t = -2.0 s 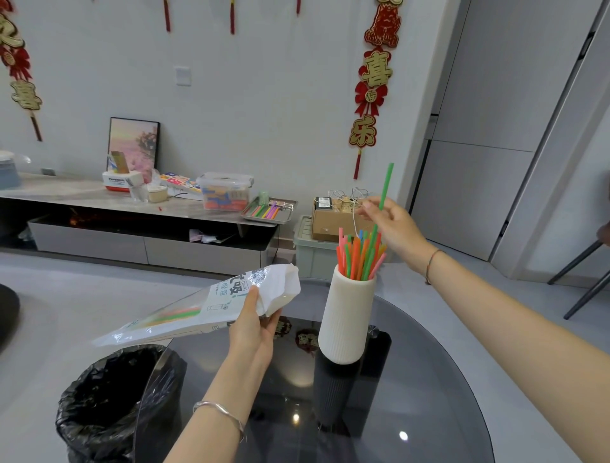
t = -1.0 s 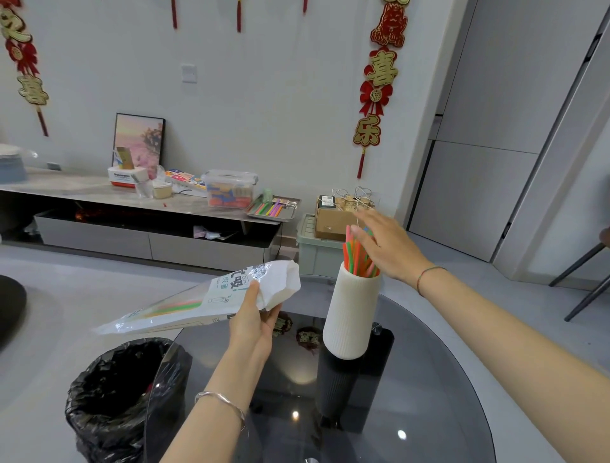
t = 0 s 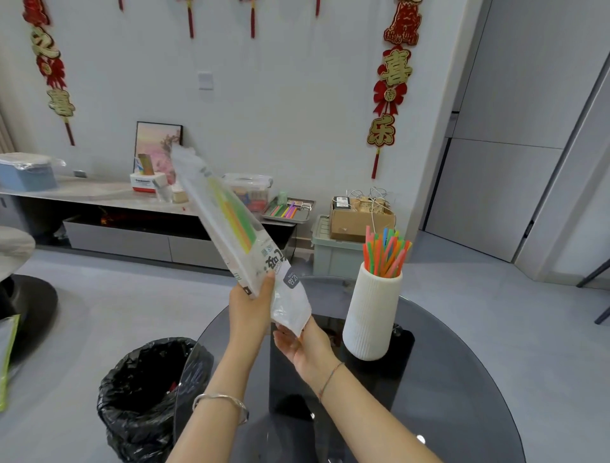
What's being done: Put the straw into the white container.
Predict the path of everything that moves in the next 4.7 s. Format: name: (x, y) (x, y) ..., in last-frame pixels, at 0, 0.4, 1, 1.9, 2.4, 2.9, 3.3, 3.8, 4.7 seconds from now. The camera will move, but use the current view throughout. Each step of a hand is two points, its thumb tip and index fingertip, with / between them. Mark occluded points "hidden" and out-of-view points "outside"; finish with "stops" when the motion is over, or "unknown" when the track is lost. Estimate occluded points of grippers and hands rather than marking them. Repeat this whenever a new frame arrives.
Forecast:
white and clear plastic straw wrapper: (244, 241) (188, 261) (230, 296) (238, 292) (237, 291) (237, 291) (237, 291) (236, 292) (267, 243)
bunch of pink, green and orange straws: hidden (300, 303) (366, 255) (426, 198) (401, 214) (396, 225) (388, 240) (385, 249) hidden
left hand: (269, 274)/(270, 270) (239, 270)/(235, 268) (269, 285)/(268, 287) (272, 284)/(268, 286) (272, 284)/(266, 285) (273, 284)/(265, 286) (272, 284)/(265, 285) (270, 285)/(263, 287) (285, 279)/(282, 266)
right hand: (290, 311)/(282, 314) (325, 297)/(328, 313) (376, 232)/(354, 242) (442, 156)/(431, 171) (394, 194)/(384, 216) (383, 215)/(375, 235) (380, 217)/(380, 208) (385, 214)/(411, 158) (305, 312)/(286, 303)

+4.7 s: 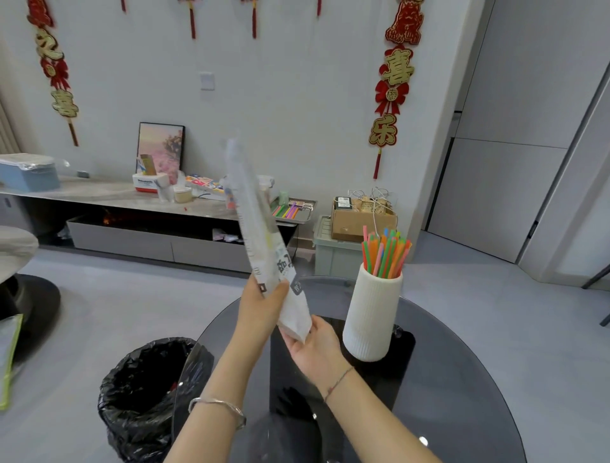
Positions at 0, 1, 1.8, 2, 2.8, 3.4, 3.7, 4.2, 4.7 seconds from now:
white and clear plastic straw wrapper: (265, 243) (217, 291) (244, 302) (246, 300) stops
bunch of green, yellow and pink straws: hidden (288, 328) (372, 268) (423, 206) (417, 195) (396, 223) (398, 228) (380, 246) (378, 260)
left hand: (283, 280)/(280, 266) (248, 294)/(235, 301) (266, 301)/(263, 303) stops
right hand: (303, 313)/(285, 304) (308, 315)/(316, 334) (377, 244)/(360, 263) (443, 165)/(425, 193) (415, 159)/(412, 186) (378, 215)/(382, 230) (394, 198)/(408, 153) (367, 210)/(371, 176) (362, 239)/(363, 215)

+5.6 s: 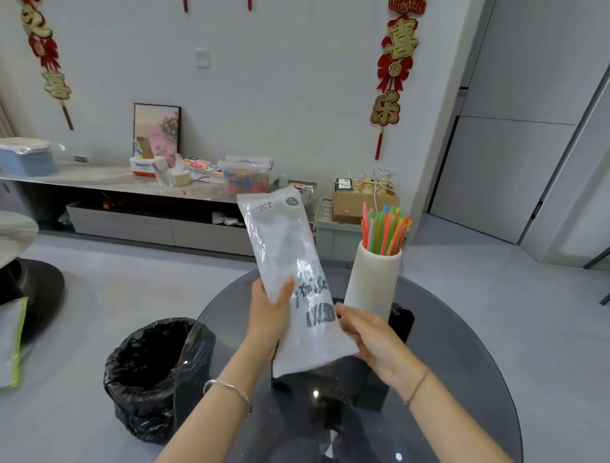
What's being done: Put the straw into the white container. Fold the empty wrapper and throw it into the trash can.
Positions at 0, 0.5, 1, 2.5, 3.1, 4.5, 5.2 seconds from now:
white and clear plastic straw wrapper: (294, 279) (296, 296) (289, 275) (316, 289) (314, 291) (302, 312) (262, 301)
left hand: (290, 274)/(283, 278) (275, 272)/(285, 291) (301, 340)/(299, 332) (303, 328)/(305, 321) (322, 330)/(320, 320) (289, 317)/(297, 319) (241, 305)/(241, 303)
right hand: (335, 305)/(322, 313) (336, 314)/(337, 330) (322, 329)/(317, 329) (332, 324)/(328, 326) (333, 319)/(330, 317) (321, 351)/(320, 306) (273, 313)/(286, 299)

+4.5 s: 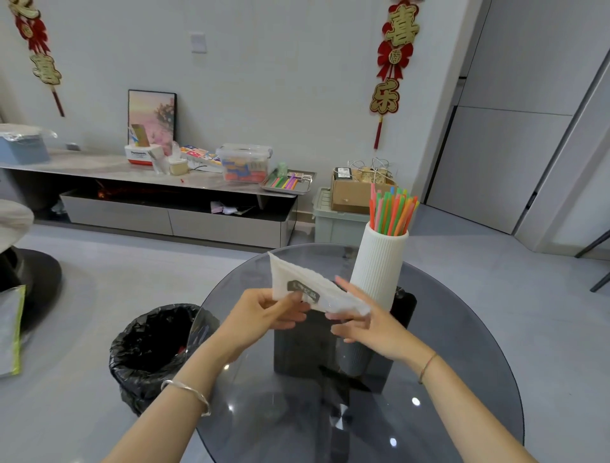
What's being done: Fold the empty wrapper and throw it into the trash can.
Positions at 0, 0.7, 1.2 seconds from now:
white and clear plastic straw wrapper: (313, 289) (270, 280) (156, 327)
left hand: (301, 293)/(308, 296) (250, 284)/(250, 283) (147, 344)/(146, 343)
right hand: (331, 327)/(329, 284) (282, 291)/(295, 278) (246, 295)/(249, 286)

